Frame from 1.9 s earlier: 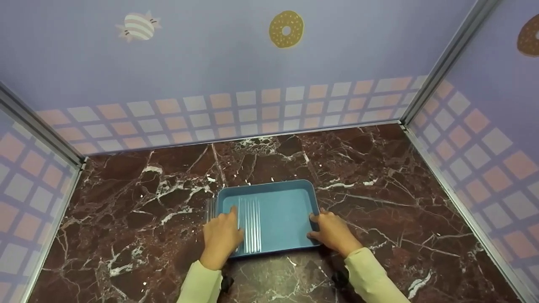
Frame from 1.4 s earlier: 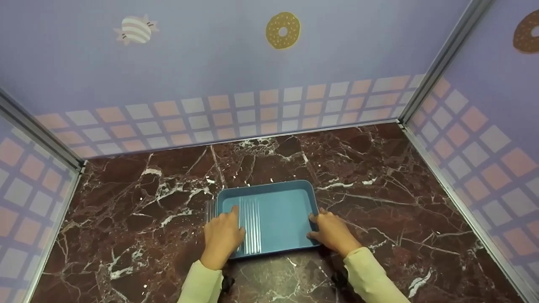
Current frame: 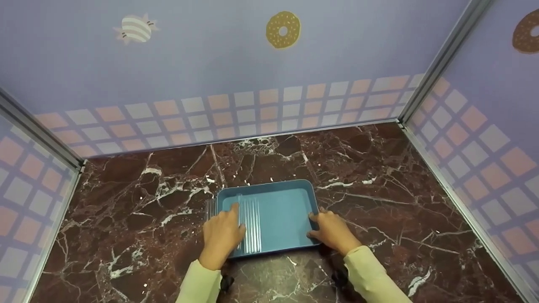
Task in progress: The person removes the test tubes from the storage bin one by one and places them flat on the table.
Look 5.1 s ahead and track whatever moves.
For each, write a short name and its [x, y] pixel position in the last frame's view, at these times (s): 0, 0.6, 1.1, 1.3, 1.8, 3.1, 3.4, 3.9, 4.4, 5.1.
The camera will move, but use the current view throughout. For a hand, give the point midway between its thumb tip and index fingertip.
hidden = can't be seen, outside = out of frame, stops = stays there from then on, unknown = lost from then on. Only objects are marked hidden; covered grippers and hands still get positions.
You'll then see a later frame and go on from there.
clear glass test tube: [238, 223] [236, 223] [235, 222] [233, 222] [233, 222] [230, 222] [229, 223] [227, 222] stops
left hand: [236, 211] [233, 211] [232, 210] [231, 210] [231, 211] [228, 209] [227, 210] [225, 209] [223, 210] [220, 211]

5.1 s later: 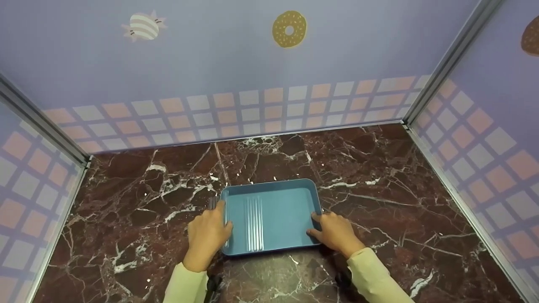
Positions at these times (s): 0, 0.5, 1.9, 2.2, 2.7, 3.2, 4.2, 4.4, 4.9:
clear glass test tube: [226, 219] [223, 219] [217, 222] [214, 222] [212, 223] [211, 224] [207, 224] stops
left hand: [223, 209] [220, 209] [214, 211] [212, 212] [210, 212] [208, 212] [205, 213] stops

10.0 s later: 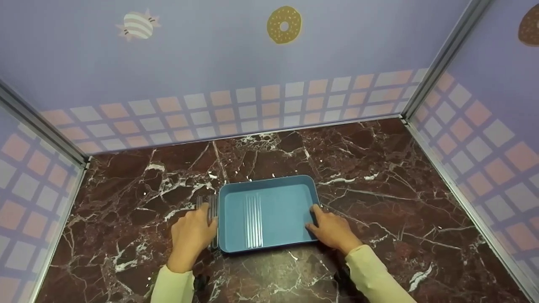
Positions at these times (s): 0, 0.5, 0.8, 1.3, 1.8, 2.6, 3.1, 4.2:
left hand: [210, 208] [216, 206] [219, 207] [222, 205] [227, 207] [237, 207] [241, 209] [244, 213]

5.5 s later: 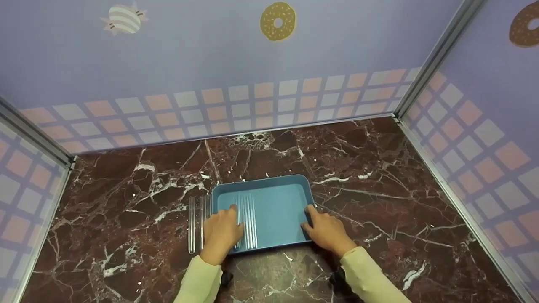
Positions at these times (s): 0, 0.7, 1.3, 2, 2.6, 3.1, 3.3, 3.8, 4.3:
left hand: [236, 215] [234, 212] [234, 212] [230, 213] [230, 212] [230, 212] [228, 212] stops

